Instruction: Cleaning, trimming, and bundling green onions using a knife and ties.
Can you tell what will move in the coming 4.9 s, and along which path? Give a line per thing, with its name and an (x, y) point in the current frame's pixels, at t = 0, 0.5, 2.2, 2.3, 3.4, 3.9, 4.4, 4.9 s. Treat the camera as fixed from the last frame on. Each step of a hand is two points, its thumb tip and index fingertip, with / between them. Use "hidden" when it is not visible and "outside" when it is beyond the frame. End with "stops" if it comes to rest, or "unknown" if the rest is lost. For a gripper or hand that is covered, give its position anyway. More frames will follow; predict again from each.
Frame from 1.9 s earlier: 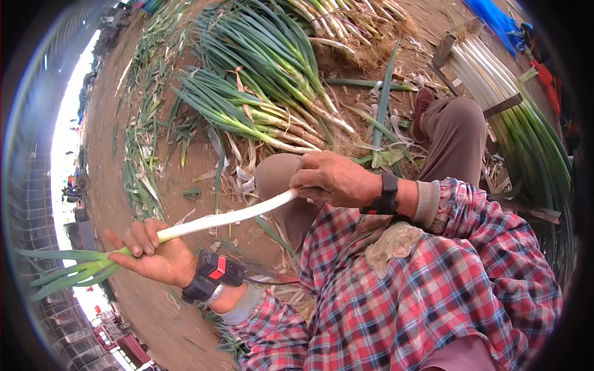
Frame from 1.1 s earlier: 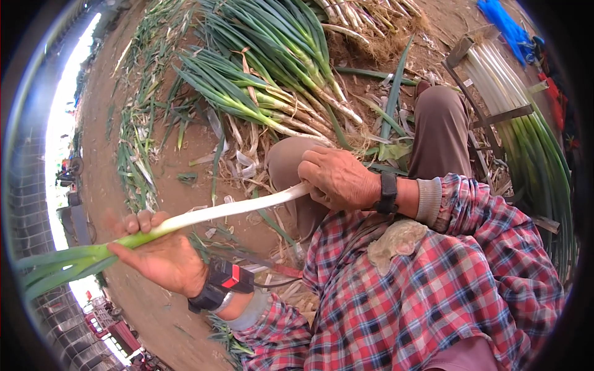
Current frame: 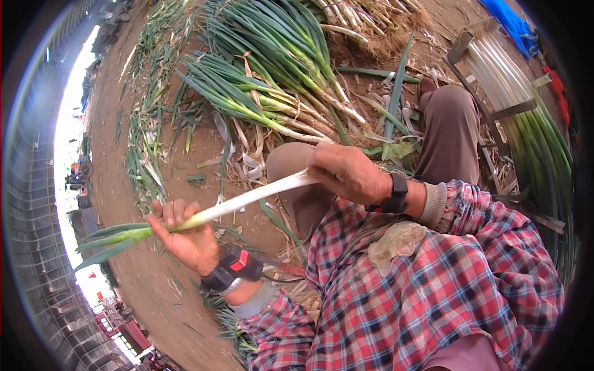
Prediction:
thin green onion: (213, 212) (221, 216) (228, 263) (226, 264) outside hidden hidden hidden
thick green onion: hidden hidden hidden hidden hidden hidden (276, 99) (257, 76)
left hand: (147, 218)/(155, 205) (132, 239)/(146, 244) (162, 296)/(173, 290) (163, 299)/(173, 291) (210, 356)/(217, 354) (178, 174)/(181, 158) (209, 83)/(219, 74) (245, 91)/(262, 97)
right hand: (311, 170)/(316, 167) (393, 100)/(392, 93) (337, 207)/(335, 201) (337, 207)/(336, 202) (307, 121)/(310, 118) (375, 83)/(375, 85) (322, 122)/(330, 117) (310, 97)/(321, 97)

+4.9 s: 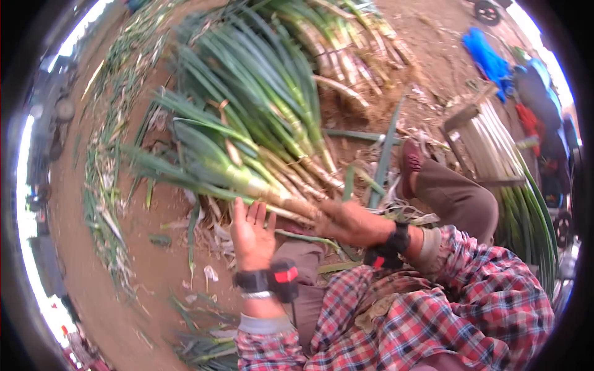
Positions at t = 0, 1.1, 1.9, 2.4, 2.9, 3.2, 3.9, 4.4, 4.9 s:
thick green onion: (251, 185) (364, 251) (290, 294) (385, 271) (444, 276) (458, 291) (430, 220) (361, 191) (121, 291)
left hand: (233, 199)/(248, 198) (366, 252)/(362, 217) (243, 289)/(291, 210) (401, 271)/(338, 165) (480, 286)/(431, 148) (504, 310)/(434, 145) (448, 189)/(430, 158) (352, 147)/(345, 134) (86, 303)/(92, 283)
right hand: (321, 230)/(327, 221) (395, 307)/(381, 271) (427, 215)/(432, 187) (411, 308)/(392, 249) (460, 313)/(418, 256) (477, 316)/(445, 263) (433, 258)/(419, 212) (433, 230)/(425, 204) (445, 92)/(431, 85)

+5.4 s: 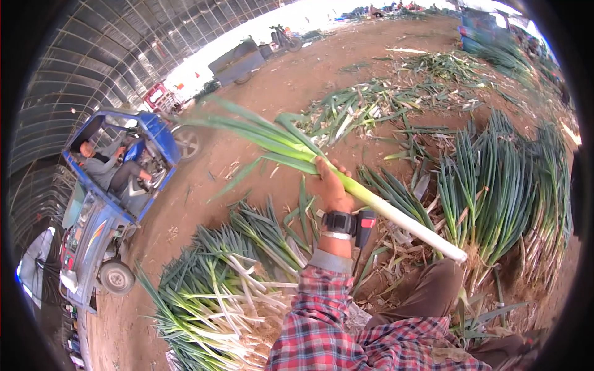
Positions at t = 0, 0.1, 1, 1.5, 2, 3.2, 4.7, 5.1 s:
thick green onion: (348, 184) (358, 187) (509, 237) (510, 264) (444, 180) (486, 220) (488, 249) (471, 246)
left hand: (313, 157)/(326, 159) (319, 157)/(335, 159) (523, 210)/(519, 184) (532, 229)/(530, 203) (430, 107)/(437, 114) (468, 123)/(486, 128) (519, 197)/(514, 183) (492, 188)/(497, 197)
right hand: (525, 174)/(521, 160) (524, 161)/(522, 147) (492, 269)/(507, 257) (505, 312)/(509, 311) (478, 346)/(487, 342) (467, 313)/(472, 296) (482, 284)/(481, 282) (483, 296)/(485, 295)

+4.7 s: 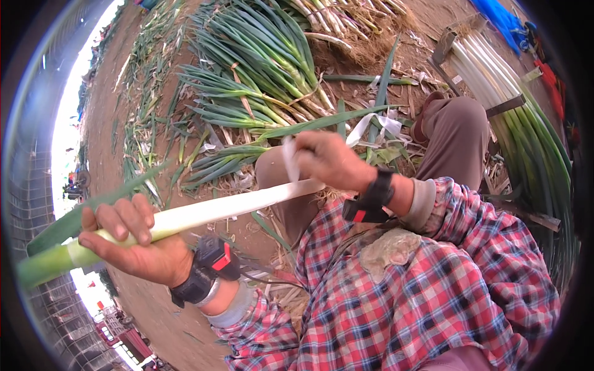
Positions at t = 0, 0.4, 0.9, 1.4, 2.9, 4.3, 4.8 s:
thick green onion: (167, 224) (177, 225) (181, 230) (186, 221) (186, 219) (491, 113) (467, 68)
left hand: (80, 231)/(88, 197) (89, 246)/(98, 234) (85, 263)/(96, 243) (86, 262)/(92, 230) (94, 261)/(101, 232) unknown
right hand: (306, 150)/(304, 149) (321, 156)/(323, 150) (303, 200)/(298, 190) (300, 193)/(301, 183) (319, 174)/(314, 160) (467, 117)/(469, 112) (459, 108)/(457, 104)

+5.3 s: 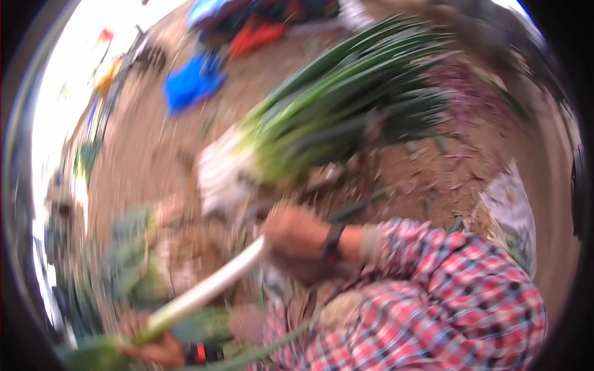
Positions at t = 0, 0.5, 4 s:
thick green onion: (172, 313) (195, 363) (100, 214)
left hand: (117, 345)/(124, 336) outside (119, 305)/(133, 261)
right hand: (275, 247)/(278, 242) (265, 279)/(255, 274) (85, 80)/(87, 86)

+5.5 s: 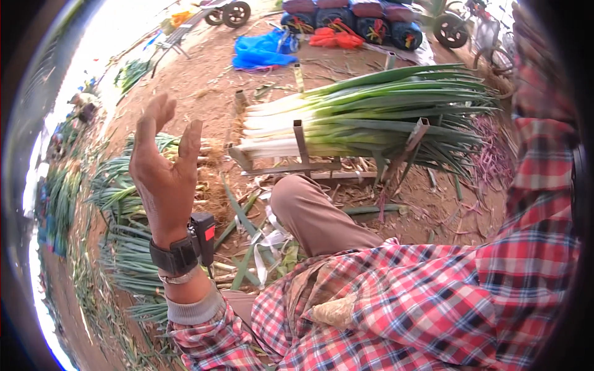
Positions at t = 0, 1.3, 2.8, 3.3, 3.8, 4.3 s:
thick green onion: hidden (430, 43) (346, 146) (351, 145) (353, 146) (350, 141)
left hand: (197, 122)/(166, 95) (273, 158)/(267, 145) (268, 148)/(267, 142) stops

